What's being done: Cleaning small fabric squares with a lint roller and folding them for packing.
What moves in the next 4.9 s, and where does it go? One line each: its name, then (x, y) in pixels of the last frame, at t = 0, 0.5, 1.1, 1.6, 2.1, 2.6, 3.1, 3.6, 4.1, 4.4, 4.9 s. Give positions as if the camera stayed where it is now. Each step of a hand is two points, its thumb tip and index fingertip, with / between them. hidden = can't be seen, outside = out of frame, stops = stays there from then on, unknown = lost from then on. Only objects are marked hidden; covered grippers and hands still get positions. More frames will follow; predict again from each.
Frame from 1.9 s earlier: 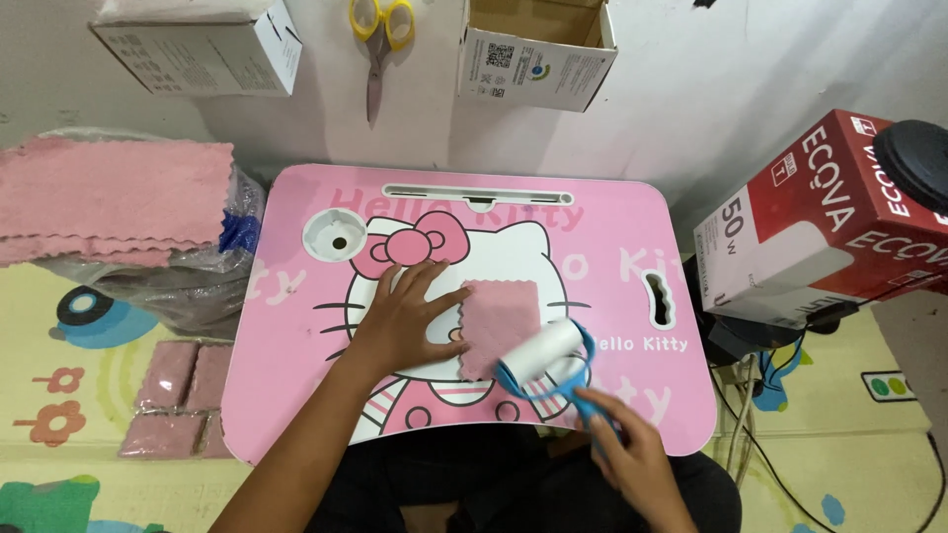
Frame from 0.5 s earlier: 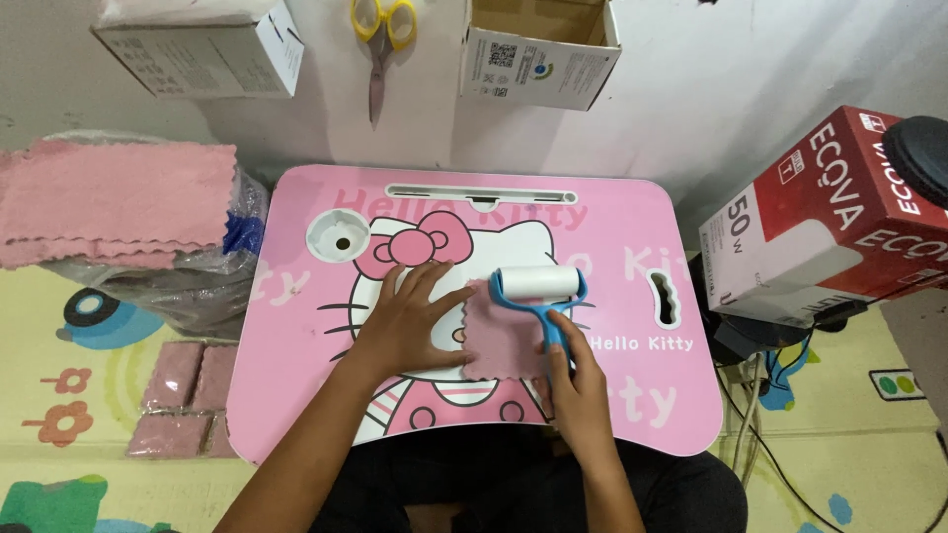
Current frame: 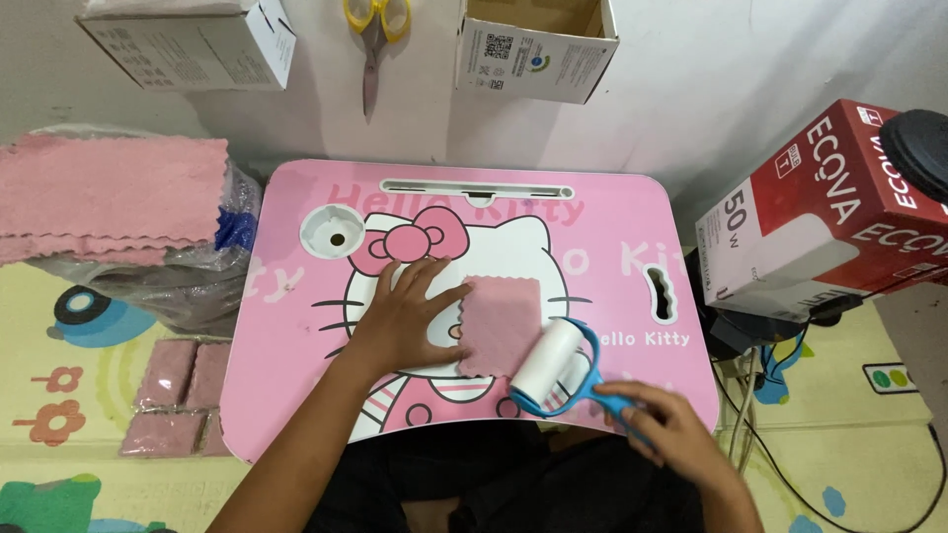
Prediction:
blue lint roller with white roll: (552, 363) (482, 336) (533, 353) (499, 288) (543, 365) (533, 287) (543, 362) (488, 289) (568, 388) (618, 337) (647, 324)
pink fabric square with scalloped edges: (499, 326) (499, 326) (499, 326) (499, 326) (499, 326) (499, 326) (499, 326) (499, 326) (499, 326) (514, 326) (531, 333)
left hand: (467, 353)/(470, 285) (451, 311)/(470, 289) (463, 333)/(467, 286) (436, 294)/(457, 261) (467, 341)/(473, 287) (467, 347)/(465, 289) (467, 346)/(463, 288) (435, 282)/(457, 262) (470, 318)/(478, 284) (538, 332)/(544, 320) (531, 307)/(537, 295)
right hand: (621, 410)/(598, 385) (561, 359)/(533, 344) (573, 418)/(560, 389) (529, 340)/(517, 318) (557, 453)/(559, 409) (543, 353)/(540, 317) (596, 432)/(581, 395) (538, 336)/(514, 310) (620, 475)/(610, 442) (649, 431)/(645, 396) (659, 408)/(662, 377)

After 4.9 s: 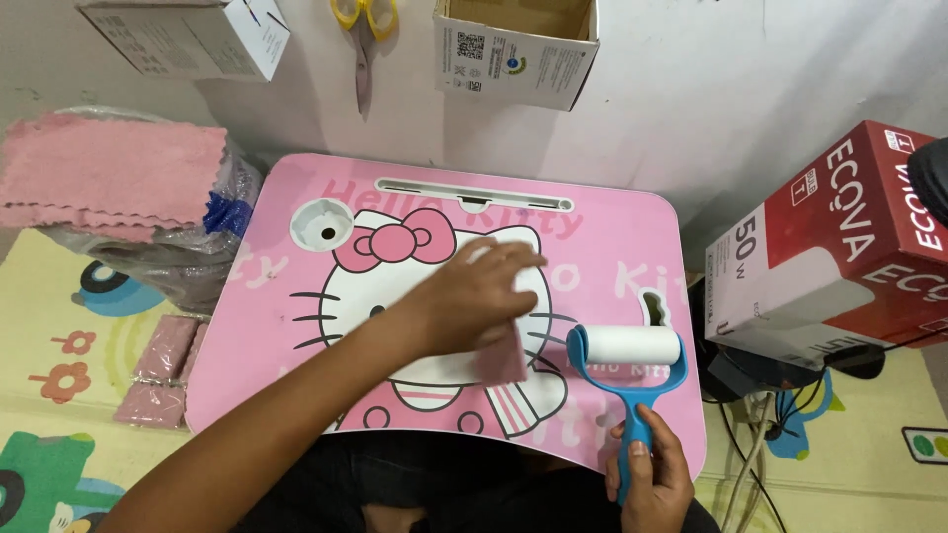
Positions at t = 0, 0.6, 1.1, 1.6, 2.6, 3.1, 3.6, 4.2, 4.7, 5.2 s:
blue lint roller with white roll: (631, 351) (575, 372) (516, 332) (514, 326) (478, 315) (519, 360) (509, 309) (492, 322) (486, 314) (488, 312)
pink fabric square with scalloped edges: (501, 349) (489, 332) stops
left hand: (502, 322)/(507, 310) (410, 337)/(438, 314) (429, 329)/(448, 304) (432, 330)/(447, 300) (423, 322)/(448, 299) (436, 331)/(454, 301) (426, 324)/(449, 300) (421, 316)/(455, 299) (420, 319)/(458, 289) (418, 318)/(453, 289)
right hand: (635, 442)/(643, 409) (597, 465)/(600, 431) (526, 406)/(530, 375) (526, 399)/(529, 369) (517, 371)/(508, 349) (528, 441)/(535, 406) (520, 377)/(520, 347) (549, 372)/(530, 348) (547, 353)/(525, 334) (550, 354)/(527, 332)

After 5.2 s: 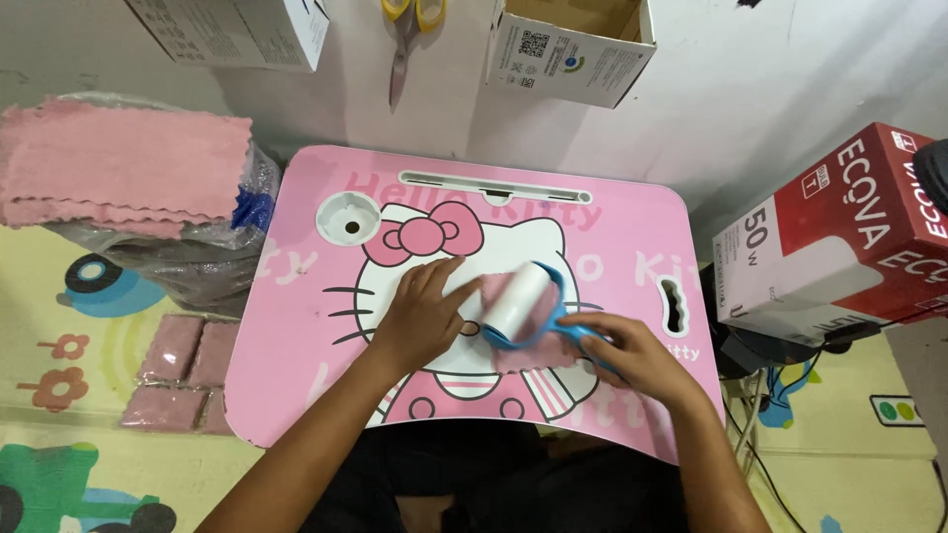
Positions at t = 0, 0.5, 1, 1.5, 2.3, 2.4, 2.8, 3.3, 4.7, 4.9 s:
blue lint roller with white roll: (521, 302) (514, 301) (558, 355) (540, 285) (653, 298) (707, 216) outside outside (561, 26) (561, 26)
left hand: (451, 309)/(483, 279) (455, 308)/(488, 283) (471, 322)/(484, 287) (458, 317)/(479, 278) (479, 324)/(491, 282) (480, 326)/(494, 283) (464, 320)/(486, 284) (460, 321)/(480, 287) (477, 301)/(471, 265) (484, 293)/(473, 270)
right hand: (585, 342)/(561, 321) (577, 344)/(555, 322) (592, 427)/(583, 393) (553, 341)/(549, 313) (678, 424)/(697, 377) (732, 360)/(780, 312) outside outside (522, 322)/(508, 300) (540, 319)/(538, 283)

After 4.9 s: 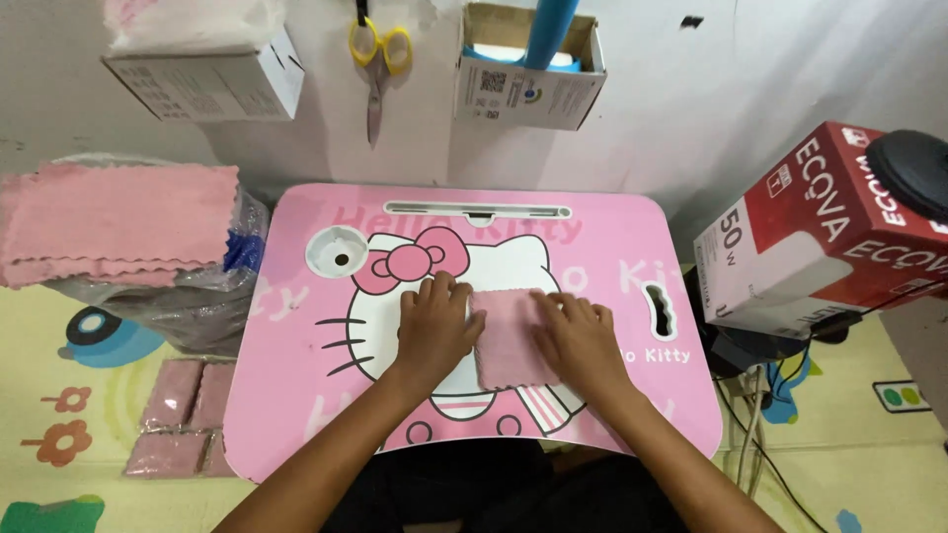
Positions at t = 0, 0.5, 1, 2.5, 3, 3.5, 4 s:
blue lint roller with white roll: (523, 58) (523, 58) (523, 58) (523, 58) (523, 58) (506, 45) outside
left hand: (478, 310)/(467, 289) (479, 296)/(486, 280) (472, 318)/(480, 307) (458, 337)/(472, 316) (454, 333)/(475, 311) (443, 336)/(468, 309) (446, 333)/(469, 308)
right hand: (535, 331)/(530, 297) (531, 323)/(541, 285) (542, 330)/(540, 315) (514, 423)/(503, 383) (560, 247)/(491, 226) outside (689, 27)/outside

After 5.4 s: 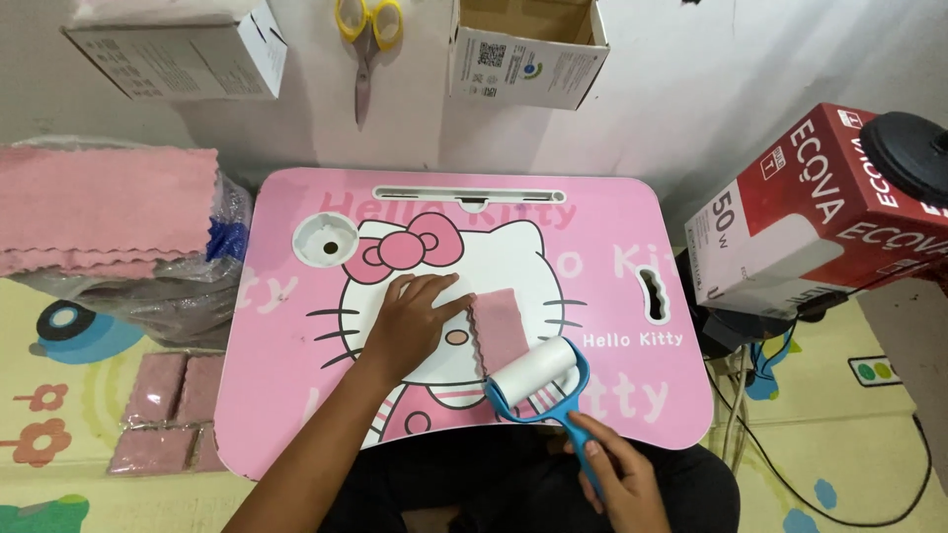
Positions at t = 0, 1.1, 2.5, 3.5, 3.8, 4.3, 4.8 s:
blue lint roller with white roll: (535, 375) (500, 323) (526, 349) (523, 327) (501, 312) (525, 345) (576, 378)
left hand: (441, 313)/(468, 299) (437, 309)/(470, 299) (435, 312)/(467, 297) (437, 309)/(470, 299) (438, 309)/(471, 297) (432, 313)/(465, 298) (479, 336)/(517, 304)
right hand: (590, 445)/(576, 417) (571, 348)/(548, 334) (553, 432)/(549, 393) (601, 363)/(572, 343) (571, 347)/(544, 330) (576, 404)/(561, 379) (617, 466)/(611, 431)

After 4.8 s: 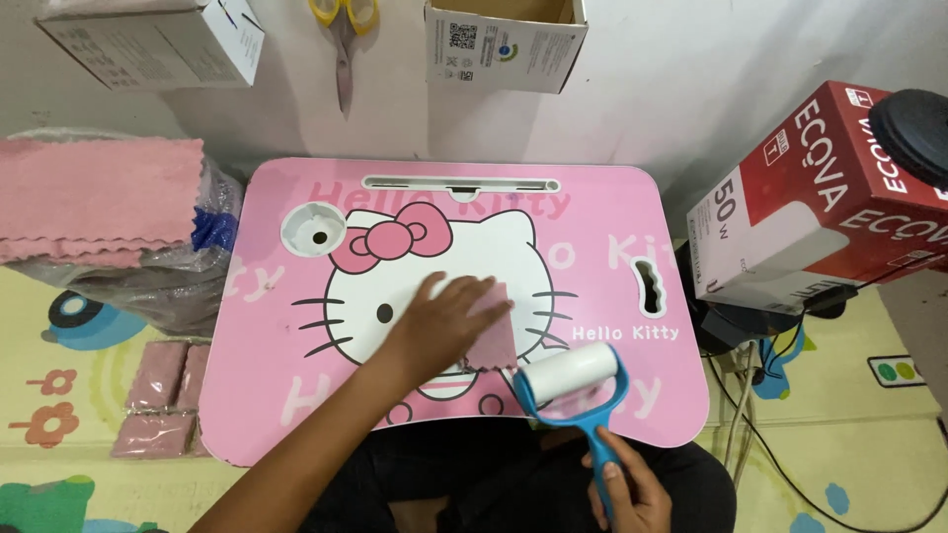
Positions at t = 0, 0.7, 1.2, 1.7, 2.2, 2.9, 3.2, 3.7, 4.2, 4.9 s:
blue lint roller with white roll: (572, 378) (610, 371) (598, 377) (509, 347) (498, 316) (473, 312) (497, 321) (470, 311) (530, 381) (521, 348)
left hand: (469, 332)/(508, 300) (497, 312)/(514, 297) (446, 330)/(469, 316) (441, 322)/(470, 293) (427, 315)/(457, 283) (427, 305)/(461, 286) (429, 314)/(465, 303) (426, 308)/(462, 283) (444, 327)/(467, 302) (443, 329)/(469, 303)
right hand: (609, 469)/(605, 433) (638, 470)/(638, 435) (630, 474)/(626, 441) (535, 428)/(533, 397) (527, 386)/(523, 359) (541, 348)/(518, 329) (573, 349)/(547, 335) (540, 347)/(516, 325) (564, 470)/(564, 435) (555, 426)/(551, 394)

